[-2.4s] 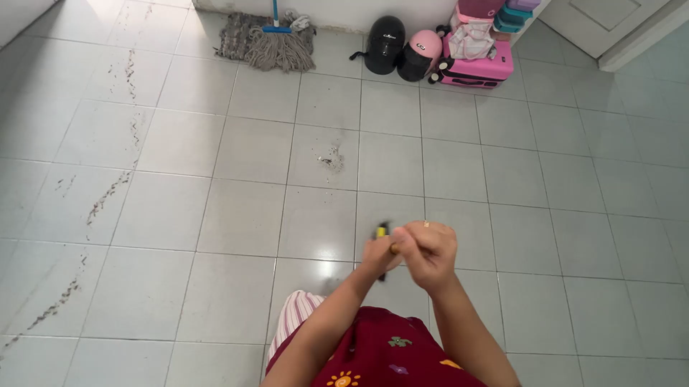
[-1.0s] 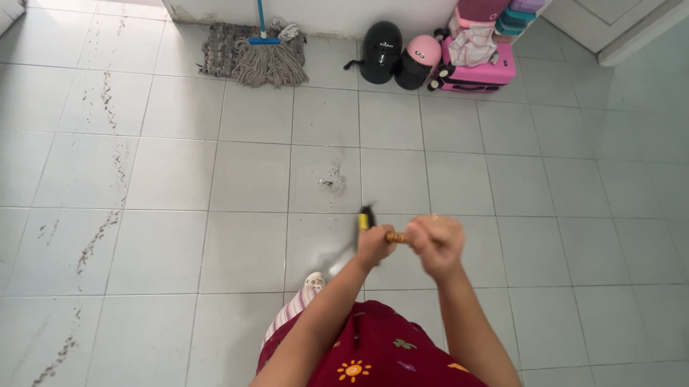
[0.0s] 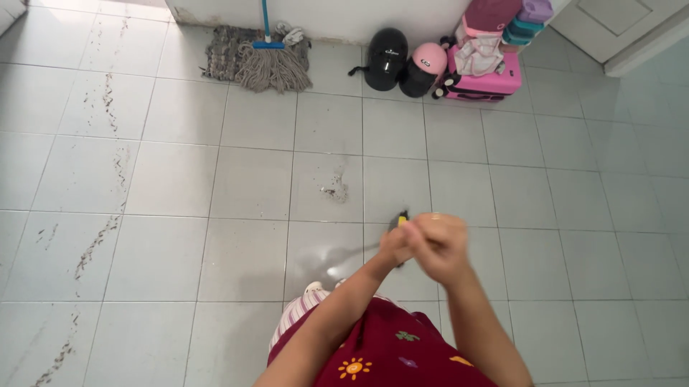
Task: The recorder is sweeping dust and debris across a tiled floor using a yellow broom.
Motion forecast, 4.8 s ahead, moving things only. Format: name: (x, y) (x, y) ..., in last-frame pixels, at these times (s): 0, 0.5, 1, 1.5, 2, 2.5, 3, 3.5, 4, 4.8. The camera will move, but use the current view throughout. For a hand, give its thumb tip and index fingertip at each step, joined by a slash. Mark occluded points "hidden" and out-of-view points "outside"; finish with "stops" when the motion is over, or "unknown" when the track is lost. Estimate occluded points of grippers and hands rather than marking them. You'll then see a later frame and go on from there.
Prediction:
yellow broom with patterned handle: (402, 224) (364, 229) (433, 234) (393, 241) (388, 236) (413, 244) (366, 233) (433, 232) (372, 229) (443, 175)
left hand: (423, 241)/(421, 239) (359, 230)/(357, 229) (422, 238)/(420, 235) (388, 242)/(386, 241) (377, 239)/(375, 235) (422, 249)/(423, 247) (356, 236)/(354, 234) (432, 239)/(423, 239) (370, 235)/(367, 234) (435, 195)/(435, 195)
right hand: (407, 224)/(417, 241) (441, 198)/(442, 224) (565, 209)/(560, 244) (448, 213)/(445, 240) (516, 206)/(510, 237) (431, 226)/(433, 246) (455, 201)/(456, 229) (504, 201)/(498, 228) (419, 195)/(418, 221) (519, 127)/(521, 159)

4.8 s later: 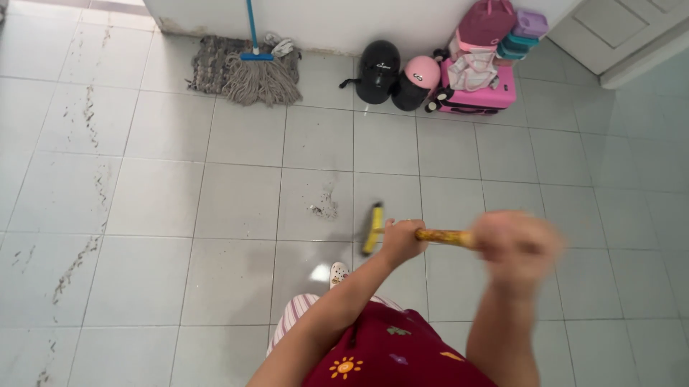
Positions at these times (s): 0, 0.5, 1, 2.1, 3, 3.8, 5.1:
yellow broom with patterned handle: (424, 234) (377, 211) (397, 197) (368, 190) (360, 194) (390, 201) (396, 193)
left hand: (419, 240)/(420, 239) (372, 217)/(369, 215) (391, 207)/(390, 201) (362, 201)/(363, 197) (356, 205)/(356, 201) (408, 211)/(403, 214) (412, 202)/(408, 206)
right hand: (498, 220)/(500, 253) (452, 177)/(449, 202) (549, 149)/(544, 181) (483, 148)/(482, 178) (431, 153)/(430, 180) (397, 162)/(404, 185) (406, 164)/(416, 183)

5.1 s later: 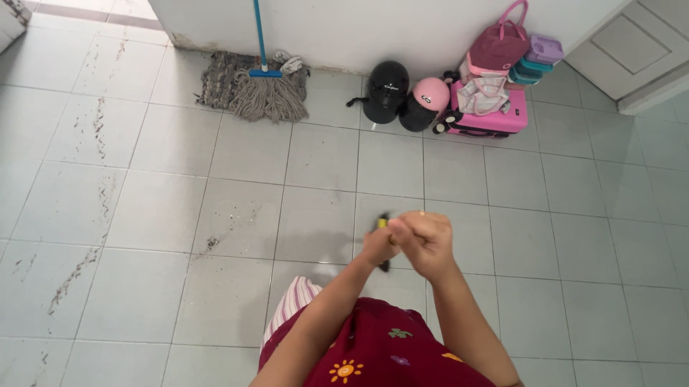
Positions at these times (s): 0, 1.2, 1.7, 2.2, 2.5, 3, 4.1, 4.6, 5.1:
yellow broom with patterned handle: (389, 236) (390, 157) (333, 152) (381, 133) (359, 139) (340, 133) (349, 136) (402, 114) (367, 127)
left hand: (409, 239)/(405, 243) (404, 190)/(402, 184) (335, 173)/(335, 172) (387, 163)/(387, 165) (372, 164)/(369, 164) (341, 153)/(337, 155) (346, 158)/(343, 158) (403, 142)/(398, 146) (366, 154)/(366, 154)
right hand: (393, 221)/(404, 241) (366, 148)/(373, 159) (395, 104)/(392, 131) (415, 63)/(411, 86) (356, 91)/(365, 113) (417, 81)/(418, 108) (410, 78)/(411, 106) (451, 33)/(453, 70) (424, 60)/(423, 91)

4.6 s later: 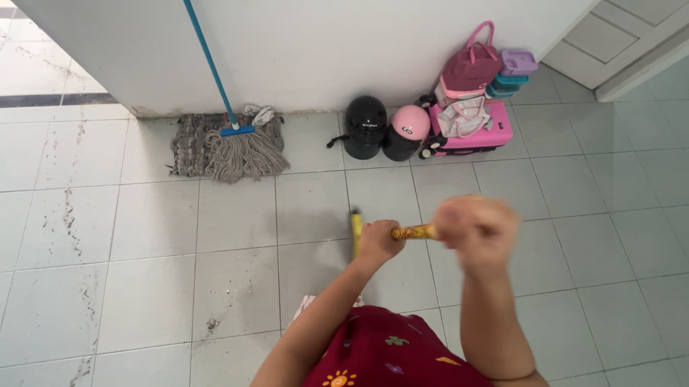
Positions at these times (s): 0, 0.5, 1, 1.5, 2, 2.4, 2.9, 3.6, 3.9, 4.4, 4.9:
yellow broom with patterned handle: (401, 233) (362, 235) (372, 229) (396, 240) (347, 231) (341, 187) (355, 132) (297, 111) (321, 31) (332, 54) (330, 73)
left hand: (402, 233)/(397, 236) (364, 241)/(362, 238) (371, 237)/(369, 232) (399, 243)/(398, 244) (342, 237)/(341, 235) (340, 202)/(338, 200) (388, 169)/(389, 159) (309, 132)/(306, 140) (344, 53)/(333, 68) (342, 74)/(335, 81) (336, 101)/(335, 108)
right hand: (454, 205)/(462, 239) (420, 202)/(424, 230) (488, 180)/(486, 212) (407, 217)/(411, 233) (412, 198)/(411, 221) (432, 120)/(430, 147) (331, 114)/(348, 130) (339, 27)/(355, 51) outside (339, 19)/(359, 8) outside

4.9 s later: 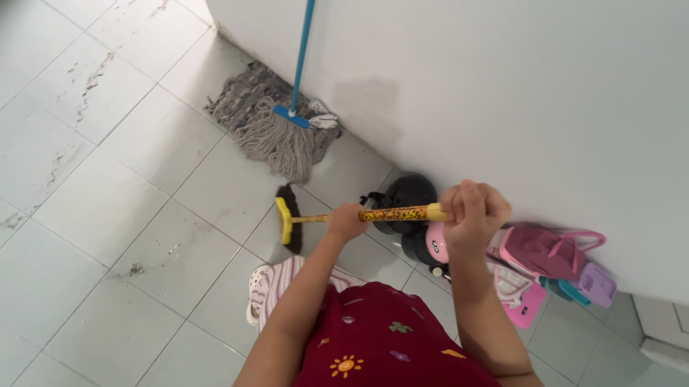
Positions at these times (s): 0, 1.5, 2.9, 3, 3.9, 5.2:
yellow broom with patterned handle: (368, 216) (326, 246) (261, 235) (249, 232) (199, 206) (151, 149)
left hand: (368, 216)/(361, 220) (353, 227)/(344, 233) (291, 222)/(289, 219) (279, 213)/(275, 217) (245, 201)/(244, 194) (193, 152)/(195, 155)
right hand: (469, 182)/(472, 214) (373, 261)/(383, 285) (247, 246)/(277, 271) (252, 240)/(279, 265) (140, 192)/(175, 221) (5, 35)/(60, 25)

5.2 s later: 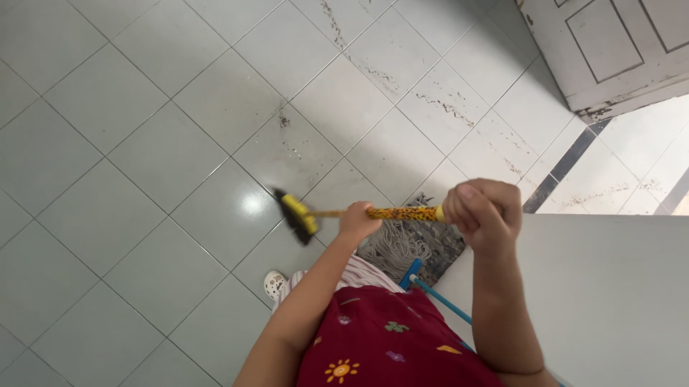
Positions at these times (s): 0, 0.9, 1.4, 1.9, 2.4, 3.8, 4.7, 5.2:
yellow broom with patterned handle: (377, 213) (385, 222) (430, 204) (411, 220) (435, 207) (343, 130) (332, 91) (302, 124)
left hand: (376, 219)/(373, 218) (383, 224)/(375, 227) (431, 199)/(423, 204) (403, 229)/(395, 230) (433, 199)/(424, 205) (353, 140)/(350, 140) (351, 95)/(346, 106) (310, 143)/(306, 141)
right hand: (468, 188)/(479, 224) (516, 170)/(515, 207) (464, 231)/(488, 255) (554, 177)/(556, 215) (474, 228)/(480, 254) (463, 43)/(475, 71) (349, 57)/(375, 65) (337, 23)/(364, 41)

